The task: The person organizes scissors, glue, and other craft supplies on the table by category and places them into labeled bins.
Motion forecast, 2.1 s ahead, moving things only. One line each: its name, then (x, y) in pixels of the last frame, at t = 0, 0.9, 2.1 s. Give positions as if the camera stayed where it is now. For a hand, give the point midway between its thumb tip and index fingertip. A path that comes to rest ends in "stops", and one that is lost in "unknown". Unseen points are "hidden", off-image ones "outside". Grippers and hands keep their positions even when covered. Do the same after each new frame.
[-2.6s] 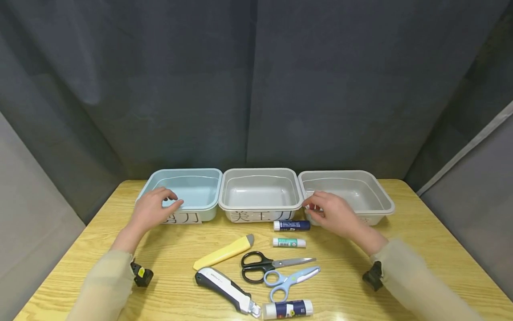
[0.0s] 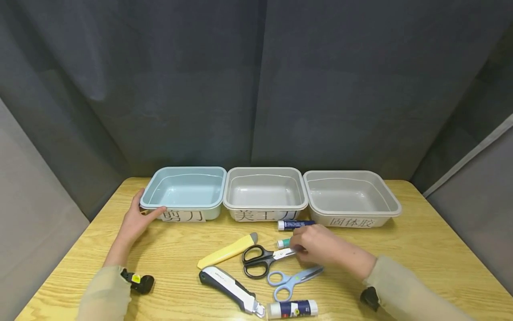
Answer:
black-handled scissors: (271, 257) (267, 245) (255, 225)
right hand: (304, 249) (296, 236) (287, 217)

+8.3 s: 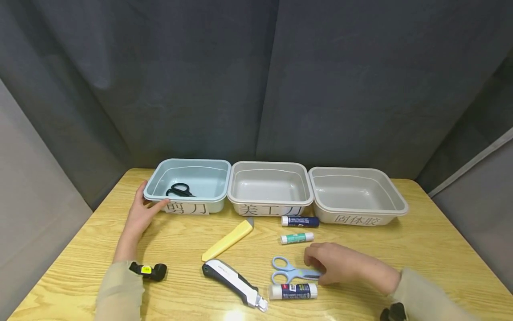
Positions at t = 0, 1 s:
light blue scissors: (297, 273) (286, 245)
right hand: (319, 270) (308, 245)

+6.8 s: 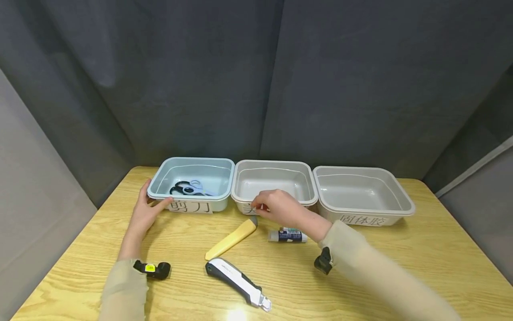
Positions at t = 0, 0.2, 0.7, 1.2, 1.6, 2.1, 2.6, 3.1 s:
yellow utility knife: (232, 239) (232, 239) (232, 239) (233, 240) (233, 242) (234, 236) (238, 233) (248, 223)
right hand: (262, 208) (260, 216) (256, 229) (251, 233) (250, 232) (255, 232) (259, 228) (268, 220)

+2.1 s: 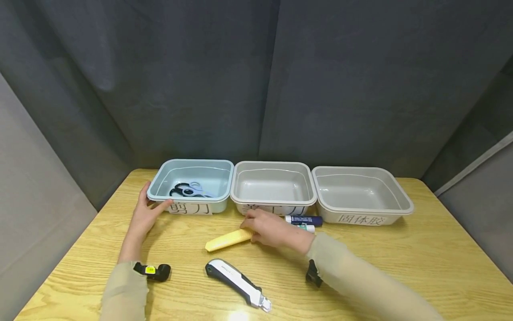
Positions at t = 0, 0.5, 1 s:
yellow utility knife: (234, 237) (237, 234) (247, 224)
right hand: (254, 232) (258, 229) (268, 221)

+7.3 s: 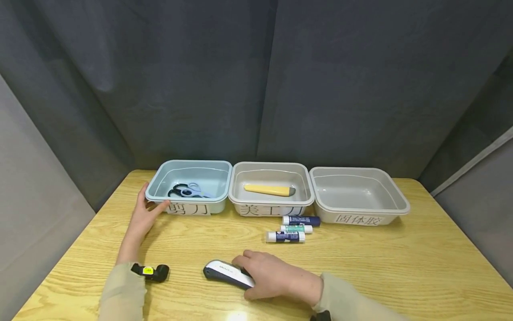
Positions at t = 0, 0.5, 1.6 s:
black and white utility knife: (236, 277) (239, 272) (258, 233)
right hand: (246, 276) (254, 269) (271, 231)

